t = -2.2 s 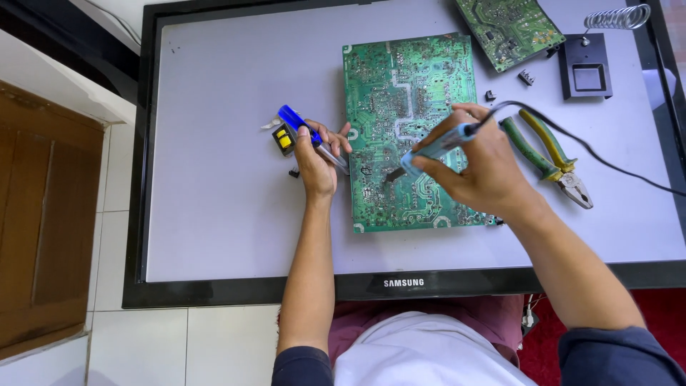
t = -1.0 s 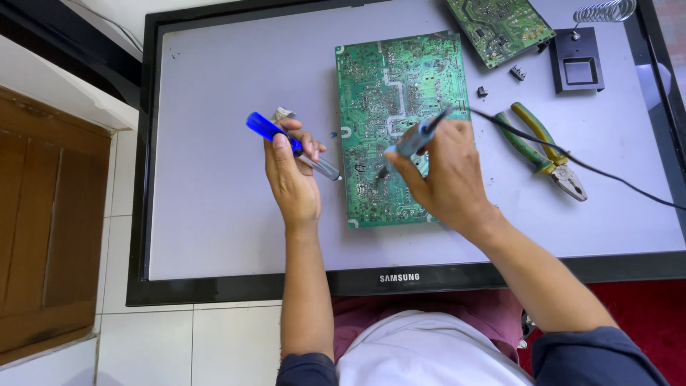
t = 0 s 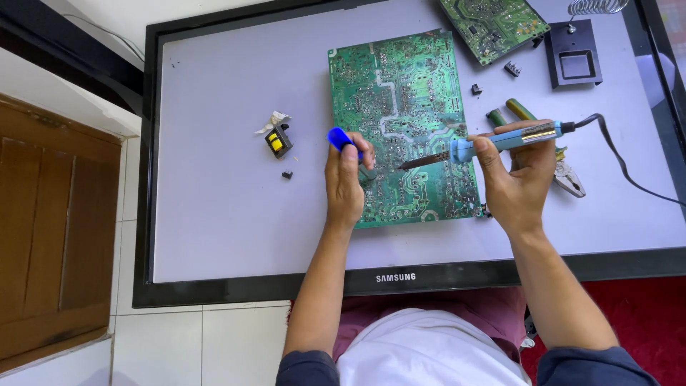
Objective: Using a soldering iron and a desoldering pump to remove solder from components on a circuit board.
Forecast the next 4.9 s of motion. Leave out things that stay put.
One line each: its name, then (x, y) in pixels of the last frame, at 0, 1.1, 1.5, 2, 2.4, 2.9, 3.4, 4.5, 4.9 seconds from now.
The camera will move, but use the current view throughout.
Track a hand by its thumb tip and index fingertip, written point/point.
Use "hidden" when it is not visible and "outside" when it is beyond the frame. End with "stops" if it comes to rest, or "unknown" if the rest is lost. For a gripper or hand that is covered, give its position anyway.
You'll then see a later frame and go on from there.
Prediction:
light blue soldering iron: (475, 147) (386, 138) (371, 138) (358, 135) (355, 133) (367, 123) (365, 126) (447, 155) (451, 160)
blue and grey desoldering pump: (353, 153) (306, 164) (311, 152) (303, 157) (303, 156) (303, 156) (300, 157) (329, 157) (338, 153)
left hand: (351, 147)/(367, 150) (275, 154)/(312, 172) (307, 144)/(323, 142) (294, 149)/(310, 149) (294, 147)/(310, 148) (295, 149)/(310, 150) (290, 148)/(306, 148) (319, 148)/(336, 148) (331, 144)/(349, 145)
right hand: (478, 140)/(500, 136) (372, 149)/(379, 134) (359, 153)/(363, 136) (362, 155)/(361, 139) (353, 151)/(355, 133) (363, 140)/(368, 119) (361, 143)/(364, 124) (449, 151)/(463, 146) (451, 157)/(461, 150)

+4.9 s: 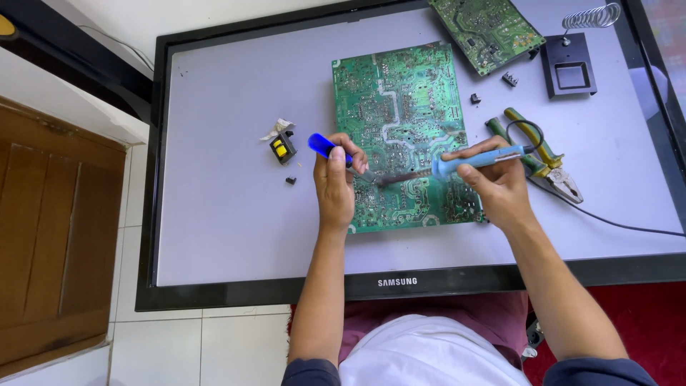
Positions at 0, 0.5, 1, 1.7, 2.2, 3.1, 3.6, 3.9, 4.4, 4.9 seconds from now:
light blue soldering iron: (452, 165) (462, 170) (501, 145) (448, 150) (450, 147) (443, 137) (450, 136) (433, 142) (397, 134) (412, 138)
blue and grey desoldering pump: (343, 158) (349, 159) (362, 155) (308, 167) (316, 156) (313, 153) (313, 155) (317, 155) (311, 156) (288, 159)
left hand: (337, 149)/(354, 150) (346, 151)/(362, 153) (383, 156)/(378, 154) (275, 173)/(322, 177) (308, 147)/(334, 158) (309, 145)/(324, 151) (307, 146)/(325, 152) (313, 148)/(330, 153) (305, 148)/(323, 151) (273, 150)/(289, 146)
right hand: (452, 163)/(462, 156) (463, 170)/(474, 160) (511, 137)/(525, 131) (457, 142)/(466, 137) (454, 135)/(465, 131) (445, 128)/(454, 120) (455, 123)/(463, 116) (431, 136)/(443, 126) (385, 131)/(404, 127) (402, 131)/(421, 126)

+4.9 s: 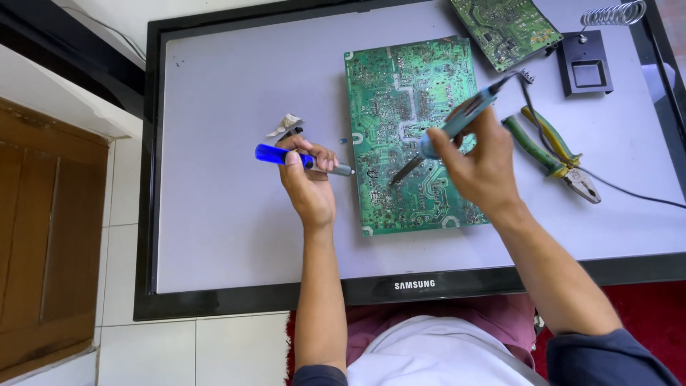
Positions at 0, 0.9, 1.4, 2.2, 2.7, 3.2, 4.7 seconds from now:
light blue soldering iron: (439, 138) (491, 165) (500, 161) (473, 154) (467, 147) (427, 132) (482, 167)
blue and grey desoldering pump: (307, 161) (365, 155) (377, 154) (322, 165) (328, 160) (332, 153) (371, 162)
left hand: (290, 151)/(307, 147) (360, 146)/(378, 147) (396, 157)/(395, 153) (291, 167)/(335, 171) (318, 149)/(344, 168) (332, 143)/(348, 150) (370, 154)/(385, 165)
right hand: (430, 131)/(449, 126) (491, 165)/(503, 154) (506, 162)/(518, 148) (478, 149)/(488, 144) (472, 141)/(487, 136) (417, 131)/(435, 122) (486, 161)/(491, 153)

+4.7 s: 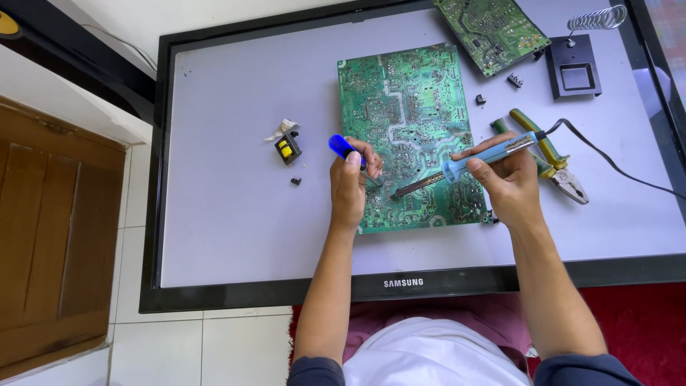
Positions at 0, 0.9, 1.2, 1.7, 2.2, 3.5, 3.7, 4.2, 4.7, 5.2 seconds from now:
light blue soldering iron: (465, 165) (471, 156) (458, 157) (453, 156) (404, 136) (465, 184) (462, 187) (448, 190) (412, 153) (399, 161)
blue and grey desoldering pump: (357, 160) (313, 165) (317, 168) (322, 158) (323, 156) (311, 160) (311, 161) (318, 161) (300, 160) (304, 165)
left hand: (356, 152)/(372, 163) (300, 161)/(326, 167) (288, 162)/(328, 175) (319, 149)/(337, 156) (322, 146)/(337, 155) (307, 155)/(321, 161) (305, 152)/(323, 160) (312, 153)/(330, 160) (288, 153)/(308, 157) (292, 159)/(312, 164)
right hand: (468, 160)/(474, 152) (476, 148)/(484, 146) (460, 153)/(471, 146) (456, 152)/(467, 143) (400, 146)/(409, 138) (473, 187)/(483, 177) (466, 187)/(478, 181) (441, 193)/(458, 184) (403, 151)/(422, 148) (388, 172)/(392, 158)

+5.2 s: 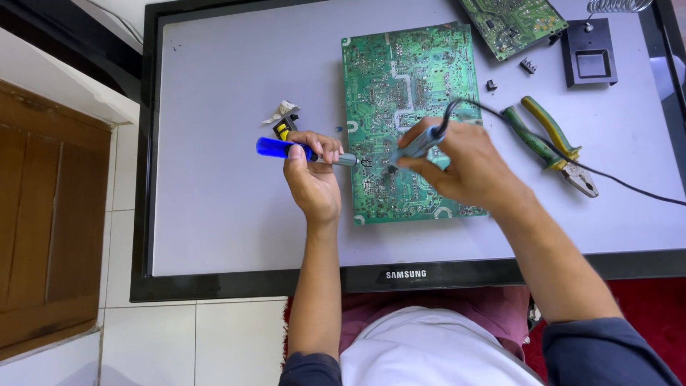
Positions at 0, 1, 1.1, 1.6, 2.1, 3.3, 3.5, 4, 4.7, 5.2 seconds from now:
light blue soldering iron: (411, 151) (473, 171) (479, 175) (504, 161) (506, 158) (447, 174) (426, 161) (413, 137) (467, 138) (470, 181)
blue and grey desoldering pump: (308, 153) (354, 155) (356, 154) (373, 158) (337, 152) (320, 148) (321, 147) (312, 151) (306, 157) (308, 158)
left hand: (294, 146)/(316, 152) (346, 145)/(366, 156) (349, 145)/(369, 157) (400, 160)/(390, 153) (356, 143)/(355, 139) (314, 141)/(333, 146) (316, 140)/(333, 145) (303, 141)/(318, 146) (296, 150)/(313, 151) (301, 151)/(319, 152)
right hand: (398, 163)/(403, 148) (473, 175)/(481, 166) (479, 178)/(487, 168) (511, 161)/(518, 149) (516, 151)/(524, 146) (433, 178)/(449, 164) (417, 162)/(423, 152) (395, 141)/(420, 143) (467, 128)/(478, 129) (469, 181)/(482, 175)

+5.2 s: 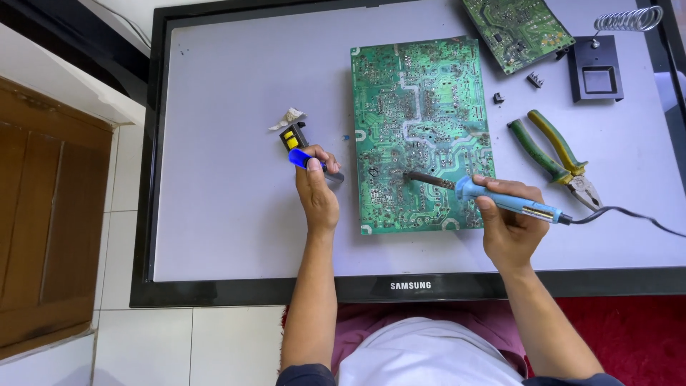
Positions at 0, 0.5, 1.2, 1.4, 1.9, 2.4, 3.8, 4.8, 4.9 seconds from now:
light blue soldering iron: (479, 194) (475, 200) (469, 201) (477, 191) (482, 185) (484, 194) (502, 186) (479, 171) (477, 169)
blue and grey desoldering pump: (317, 166) (317, 166) (320, 175) (315, 166) (315, 167) (335, 168) (375, 166) (326, 168) (328, 168)
left hand: (310, 160)/(327, 160) (321, 156)/(331, 162) (315, 166)/(335, 184) (314, 158)/(332, 168) (313, 160)/(329, 165) (323, 161)/(347, 167) (400, 164)/(393, 165) (302, 163)/(337, 178) (315, 160)/(341, 178)
right hand: (478, 193)/(492, 188) (473, 200)/(487, 195) (465, 199)/(482, 197) (477, 183)/(491, 185) (491, 174)/(501, 184) (491, 182)/(502, 189) (518, 176)/(522, 180) (482, 159)/(490, 163) (479, 156)/(490, 159)

